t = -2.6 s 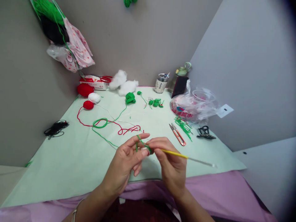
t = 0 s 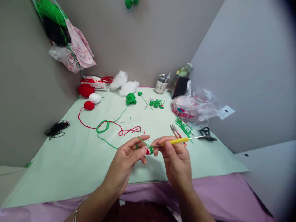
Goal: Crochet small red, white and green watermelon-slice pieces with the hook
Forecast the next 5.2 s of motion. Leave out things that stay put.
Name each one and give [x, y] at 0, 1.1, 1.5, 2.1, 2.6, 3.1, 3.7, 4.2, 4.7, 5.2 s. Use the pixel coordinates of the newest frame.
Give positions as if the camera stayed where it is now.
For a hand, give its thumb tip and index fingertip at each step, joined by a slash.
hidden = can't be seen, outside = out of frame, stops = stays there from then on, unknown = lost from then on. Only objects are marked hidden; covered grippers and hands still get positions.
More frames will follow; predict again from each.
yellow-handled crochet hook: [178, 141] [161, 176] [176, 148] [160, 178] [170, 172] [181, 144] [174, 171] [165, 172] [176, 141] [158, 180]
green yarn strand: [103, 126] [104, 129] [104, 130] [104, 130] [105, 131] [109, 132] [110, 134] stops
left hand: [151, 147]/[151, 137] [151, 149]/[149, 136] [149, 147]/[149, 136] [148, 148]/[145, 135] [151, 146]/[149, 135] [151, 147]/[149, 135] [149, 149]/[148, 136] [149, 146]/[149, 137] [149, 147]/[149, 137] [150, 150]/[147, 134]
right hand: [165, 141]/[158, 145] [152, 152]/[144, 149] [158, 144]/[152, 145] [150, 157]/[142, 152] [152, 152]/[144, 149] [162, 141]/[155, 143] [156, 153]/[148, 150] [153, 152]/[146, 148] [163, 141]/[155, 144] [150, 156]/[142, 152]

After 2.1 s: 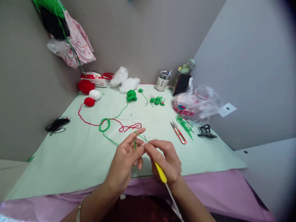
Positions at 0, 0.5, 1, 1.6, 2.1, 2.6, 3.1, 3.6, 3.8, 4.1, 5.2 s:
yellow-handled crochet hook: [161, 173] [170, 166] [182, 139] [174, 165] [165, 167] [177, 136] [159, 174] [165, 169] [188, 145] [181, 138] [163, 169]
crocheted watermelon piece: [144, 146] [147, 145] [150, 145] [148, 149] [148, 147] [149, 145] [147, 145] [146, 144] [145, 144] [150, 147] [150, 147]
green yarn strand: [105, 125] [106, 126] [110, 127] [111, 130] [110, 131] [110, 131] [112, 131] [116, 134] [117, 135] [118, 135] [120, 137]
left hand: [149, 143]/[146, 130] [152, 142]/[150, 131] [152, 142]/[150, 131] [150, 144]/[149, 132] [150, 142]/[150, 133] [150, 142]/[150, 133] [151, 146]/[148, 130] [152, 144]/[151, 132] stops
right hand: [151, 153]/[144, 147] [153, 147]/[145, 144] [164, 137]/[156, 139] [157, 148]/[149, 145] [154, 147]/[147, 143] [164, 136]/[156, 139] [151, 151]/[143, 147] [154, 149]/[146, 145] [166, 142]/[158, 142] [165, 138]/[157, 140] [156, 148]/[148, 145]

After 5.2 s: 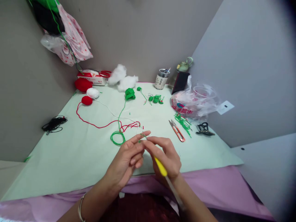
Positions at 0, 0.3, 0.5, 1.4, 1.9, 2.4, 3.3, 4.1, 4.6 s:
yellow-handled crochet hook: [161, 167] [174, 144] [179, 135] [168, 163] [178, 138] [166, 168] [177, 146] [182, 141] [193, 142]
green yarn strand: [117, 136] [118, 136] [118, 136] [124, 136] [124, 135] [129, 130] [133, 126] stops
right hand: [154, 146]/[145, 143] [159, 138]/[152, 140] [165, 137]/[157, 140] [153, 146]/[145, 143] [162, 137]/[154, 139] [154, 148]/[146, 144] [158, 140]/[150, 141] [164, 139]/[157, 139] [175, 139]/[167, 140]

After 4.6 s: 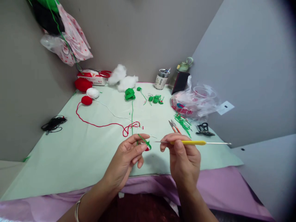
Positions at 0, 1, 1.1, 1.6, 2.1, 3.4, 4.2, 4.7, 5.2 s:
yellow-handled crochet hook: [192, 142] [185, 143] [186, 145] [185, 156] [180, 154] [181, 138] [186, 144] stops
crocheted watermelon piece: [148, 147] [149, 148] [149, 148] [148, 148] [150, 149] [146, 147] [147, 146] [146, 143] [145, 141]
left hand: [150, 143]/[150, 137] [153, 146]/[151, 136] [152, 145]/[151, 136] [150, 147]/[145, 125] [154, 148]/[140, 122] [150, 142]/[150, 130] [149, 141]/[148, 130] [150, 141]/[149, 130] [148, 138]/[149, 130]
right hand: [175, 139]/[167, 141] [168, 141]/[161, 144] [168, 142]/[160, 144] [162, 149]/[155, 148] [158, 148]/[152, 147] [169, 136]/[163, 139] [166, 141]/[158, 142] [164, 141]/[157, 141] [164, 139]/[157, 138]

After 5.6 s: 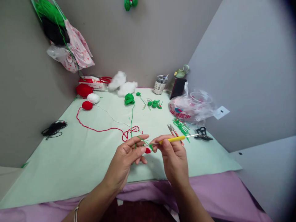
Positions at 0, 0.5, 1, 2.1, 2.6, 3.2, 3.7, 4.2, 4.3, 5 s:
yellow-handled crochet hook: [176, 139] [171, 171] [177, 151] [181, 151] [183, 154] [182, 148] [175, 139] [165, 177] [155, 177] [176, 145]
crocheted watermelon piece: [148, 149] [146, 150] [148, 151] [147, 151] [145, 147] [143, 146] [148, 151] [144, 149] [145, 148] [146, 153]
right hand: [163, 139]/[156, 142] [154, 156]/[145, 151] [157, 145]/[150, 145] [162, 148]/[152, 149] [161, 148]/[153, 147] [160, 144]/[154, 143] [164, 140]/[156, 144] [149, 157]/[141, 152] [149, 156]/[141, 152] [162, 143]/[155, 145]

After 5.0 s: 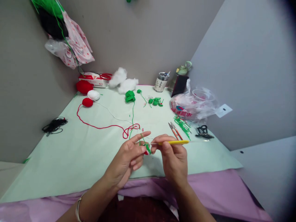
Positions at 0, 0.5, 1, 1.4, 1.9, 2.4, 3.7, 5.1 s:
yellow-handled crochet hook: [177, 142] [177, 146] [176, 140] [170, 146] [175, 142] [170, 147] [183, 137] [189, 152]
crocheted watermelon piece: [147, 150] [147, 146] [145, 143] [146, 144] [148, 146] [146, 143] [147, 152] [148, 143]
left hand: [151, 146]/[151, 133] [151, 144]/[149, 133] [150, 140]/[145, 127] [151, 140]/[145, 125] [153, 144]/[150, 130] [150, 139]/[144, 125] [150, 142]/[149, 135] [149, 141]/[148, 132]
right hand: [163, 140]/[156, 142] [158, 141]/[151, 141] [158, 140]/[151, 140] [155, 141]/[148, 139] [156, 138]/[149, 138] [155, 142]/[149, 140] [171, 135]/[165, 137] [167, 147]/[161, 148]

